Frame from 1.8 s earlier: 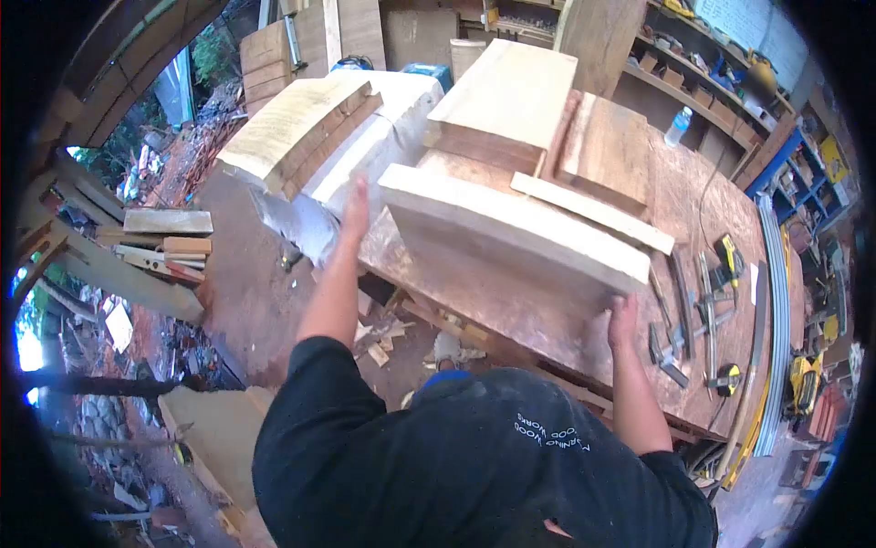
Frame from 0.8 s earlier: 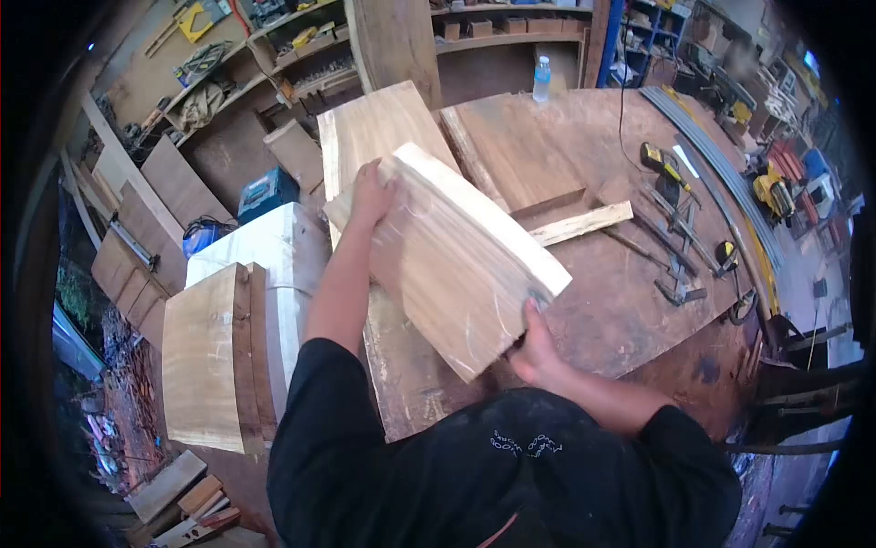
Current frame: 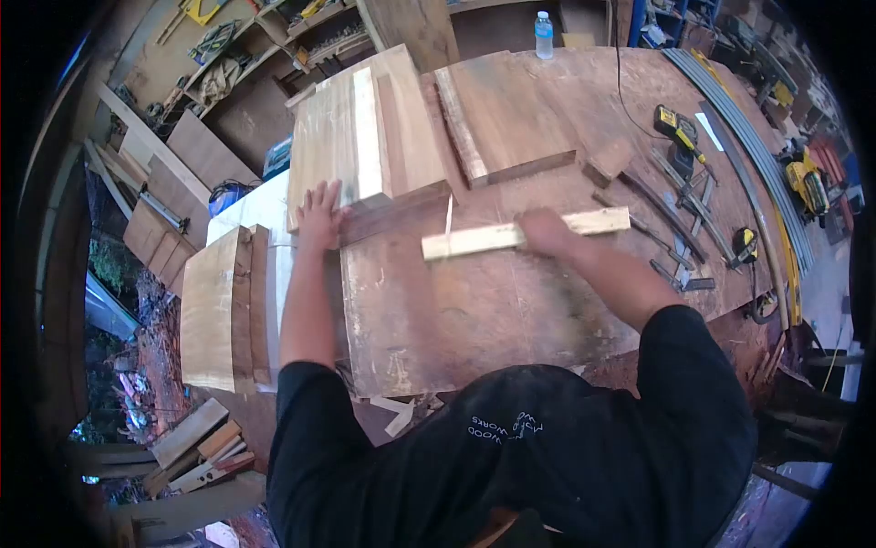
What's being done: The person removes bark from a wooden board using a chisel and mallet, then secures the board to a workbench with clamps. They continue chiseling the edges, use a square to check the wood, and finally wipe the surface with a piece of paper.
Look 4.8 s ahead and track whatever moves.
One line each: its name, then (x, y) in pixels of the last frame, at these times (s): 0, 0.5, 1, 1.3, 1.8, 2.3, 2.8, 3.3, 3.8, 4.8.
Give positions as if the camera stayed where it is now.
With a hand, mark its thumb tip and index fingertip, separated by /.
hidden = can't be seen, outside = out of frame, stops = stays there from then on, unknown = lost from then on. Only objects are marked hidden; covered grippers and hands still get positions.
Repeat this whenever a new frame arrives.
long narrow strip of wood and bark: (526, 233) (637, 255) (630, 231) (626, 265) (525, 348) (412, 450) (385, 466) hidden hidden hidden
brown wooden board with pale bark edge: (504, 116) (504, 116) (504, 116) (504, 116) (504, 116) (504, 116) (504, 116) (504, 116) (505, 115) (521, 170)
left hand: (346, 210)/(335, 184) (545, 241)/(541, 241) (549, 253)/(544, 226) (527, 283)/(527, 258) (479, 340)/(472, 329) (412, 429)/(409, 423) (393, 464)/(388, 457) (412, 409)/(409, 399) (493, 183)/(474, 167) (502, 241)/(477, 230)
right hand: (526, 246)/(524, 224) (633, 271)/(633, 240) (675, 236)/(683, 217) (694, 261)/(694, 244) (582, 369)/(573, 351) (523, 425)/(525, 423) (508, 456)/(513, 441) (560, 391)/(563, 384) (621, 207)/(620, 182) (593, 235)/(608, 207)

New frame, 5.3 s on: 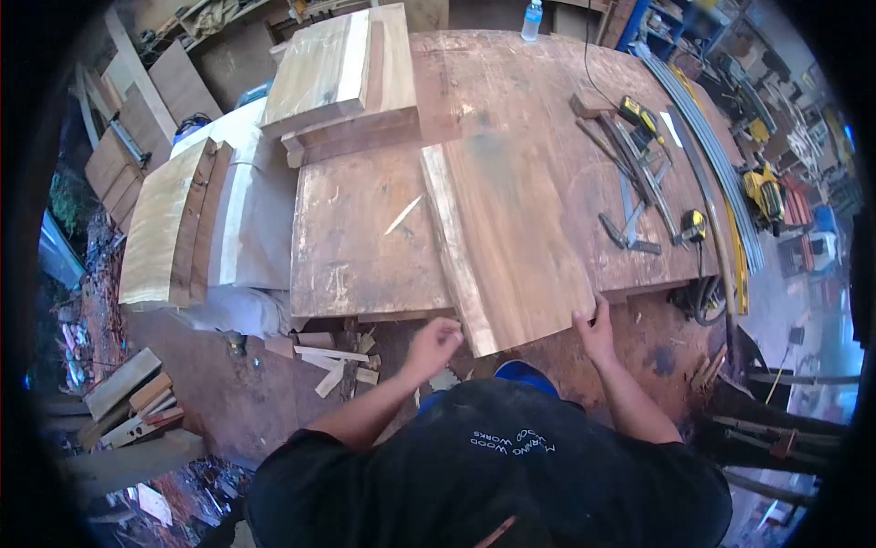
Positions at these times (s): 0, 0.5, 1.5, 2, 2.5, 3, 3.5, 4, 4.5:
brown wooden board with pale bark edge: (506, 240) (510, 251) (483, 240) (482, 223) (472, 235) (478, 243) (482, 253) (488, 245) (490, 237)
left hand: (458, 340)/(454, 325) (454, 172)/(438, 147) (373, 305)/(357, 293) (422, 338)/(429, 317) (367, 271)/(352, 259) (388, 298)/(368, 294) (381, 312)/(366, 312) (387, 311)/(371, 313) (410, 313)/(379, 306)
right hand: (575, 313)/(594, 293) (557, 329)/(570, 318) (584, 256)/(592, 225) (573, 282)/(588, 268) (550, 317)/(579, 279) (572, 289)/(591, 248) (573, 290)/(592, 246) (574, 292)/(599, 249) (643, 182)/(644, 176)

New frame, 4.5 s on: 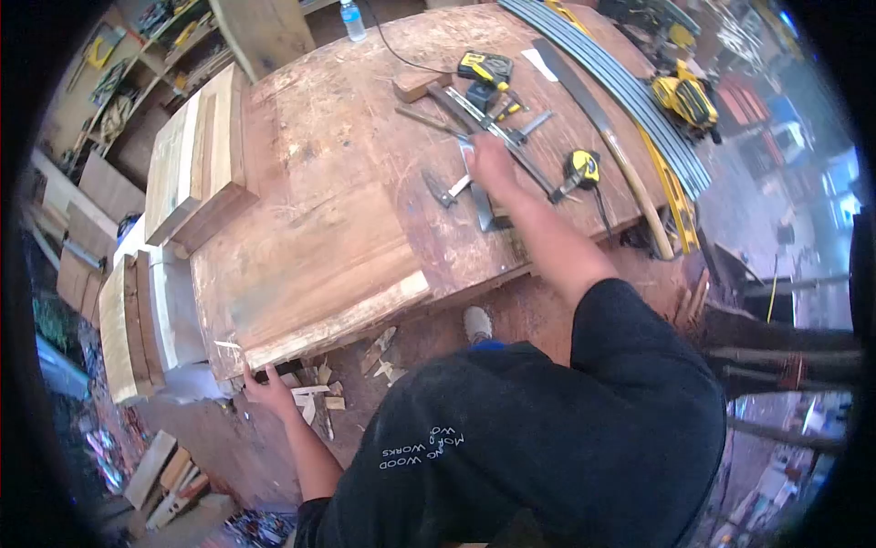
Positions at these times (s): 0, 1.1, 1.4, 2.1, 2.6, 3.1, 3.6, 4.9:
brown wooden board with pale bark edge: (326, 274) (321, 282) (321, 292) (325, 312) stops
steel F-clamp with yellow handle: (495, 134) (495, 134) (495, 134) (486, 136) (517, 112) (565, 126) (567, 84) (469, 319)
left hand: (269, 366)/(246, 366) (320, 335)/(319, 338) (318, 348)/(317, 349) (314, 362)/(315, 359) (320, 365)/(331, 358) (387, 373)/(398, 364) (540, 234)/(519, 203) (479, 382)/(468, 359)
right hand: (468, 152)/(472, 142) (450, 132)/(445, 124) (452, 149)/(444, 137) (474, 173)/(468, 160) (520, 74)/(521, 88) (608, 52)/(595, 68) (674, 52)/(643, 66) (474, 335)/(467, 340)

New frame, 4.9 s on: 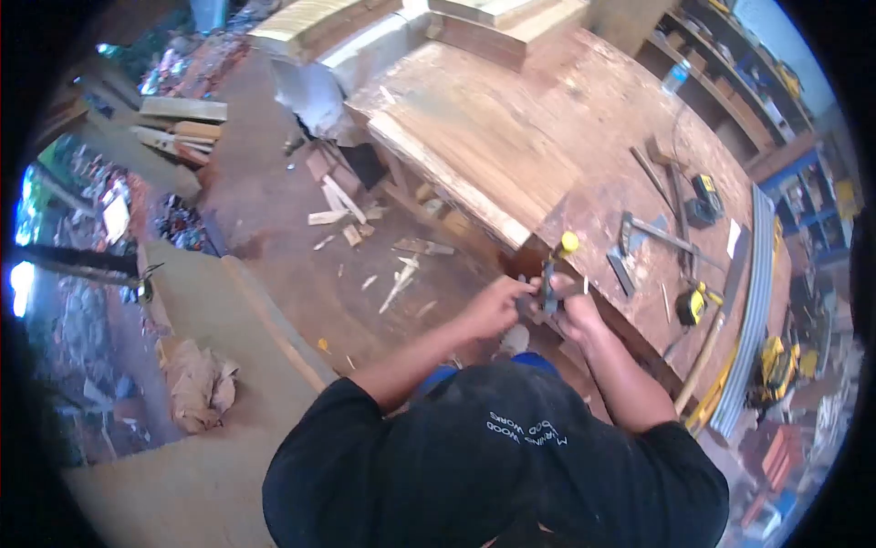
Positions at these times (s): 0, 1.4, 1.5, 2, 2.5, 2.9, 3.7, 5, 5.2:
steel F-clamp with yellow handle: (552, 274) (558, 225) (559, 225) (553, 229) (533, 220) (515, 214) (534, 221) (562, 241) (561, 240)
left hand: (512, 308)/(530, 285) (523, 244)/(528, 241) (524, 246)/(529, 242) (525, 247)/(528, 239) (525, 243)/(521, 238) (528, 250)/(524, 243) (521, 246)/(513, 242) (468, 238)/(463, 232) (434, 227)/(430, 223)
right hand: (555, 275)/(545, 275) (563, 207)/(569, 189) (564, 206)/(569, 185) (542, 212)/(546, 223) (556, 190)/(536, 180) (508, 163)/(514, 158) (529, 191)/(535, 188) (552, 200)/(546, 194) (546, 204)/(552, 201)

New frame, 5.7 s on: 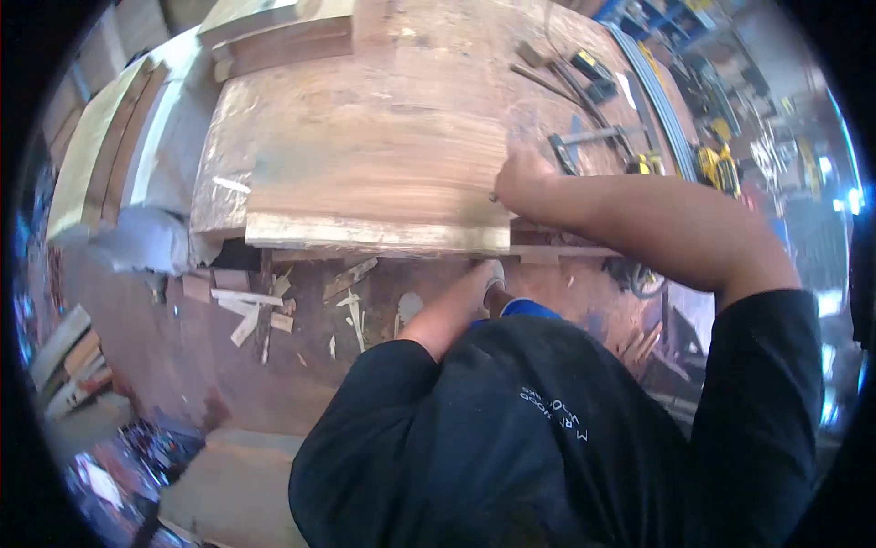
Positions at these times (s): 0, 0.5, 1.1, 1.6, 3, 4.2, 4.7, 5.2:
steel F-clamp with yellow handle: (591, 137) (591, 137) (591, 137) (576, 135) (221, 201) (339, 210) stops
left hand: (408, 267)/(393, 261) (446, 270)/(432, 261) (501, 282)/(500, 270) (329, 208)/(300, 221) (263, 250)/(307, 240) (298, 246)/(306, 250) (270, 237)/(280, 228) (282, 238)/(297, 234)
right hand: (519, 198)/(525, 190) (520, 198)/(519, 192) (599, 151)/(603, 150) (567, 167)/(569, 143) (444, 300)/(373, 307) (201, 209)/(206, 203) (240, 189)/(243, 178) (219, 172)/(202, 157)

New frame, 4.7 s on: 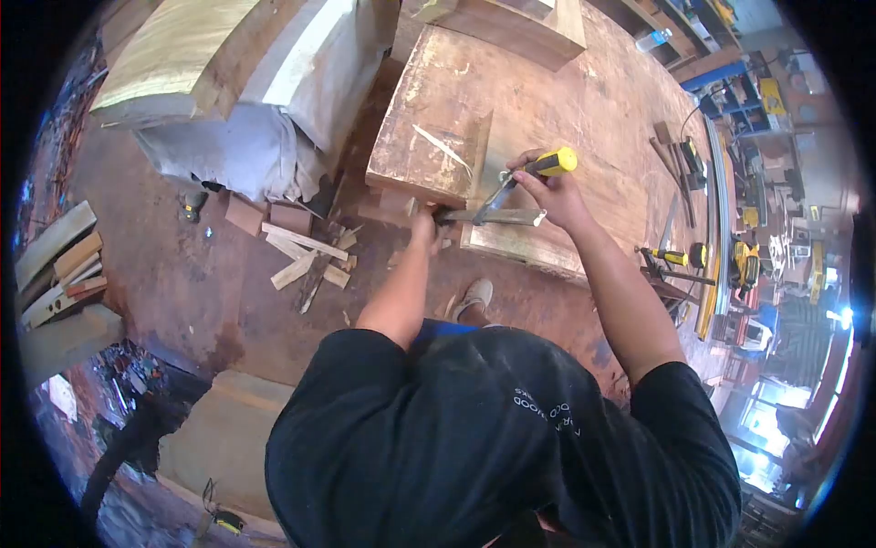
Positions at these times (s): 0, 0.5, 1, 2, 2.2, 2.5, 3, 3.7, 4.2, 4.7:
steel F-clamp with yellow handle: (493, 208) (492, 204) (490, 201) (486, 195) (503, 197) (539, 182) (538, 188) (510, 183) (515, 180) (489, 174)
left hand: (432, 205)/(445, 200) (439, 209)/(453, 210) (442, 211)/(457, 211) (434, 213)/(436, 214) (467, 213)/(457, 194) (536, 190)/(521, 201) (513, 160)/(498, 187) (498, 148)/(488, 169) (501, 148)/(491, 168) (464, 152)/(454, 151)
right hand: (518, 176)/(518, 166) (554, 167)/(542, 141) (534, 176)/(532, 148) (524, 165)/(527, 159) (538, 162)/(511, 136) (538, 147)/(515, 134) (541, 154)/(519, 145) (540, 131)/(526, 116) (671, 226)/(679, 189) (703, 213)/(701, 208)

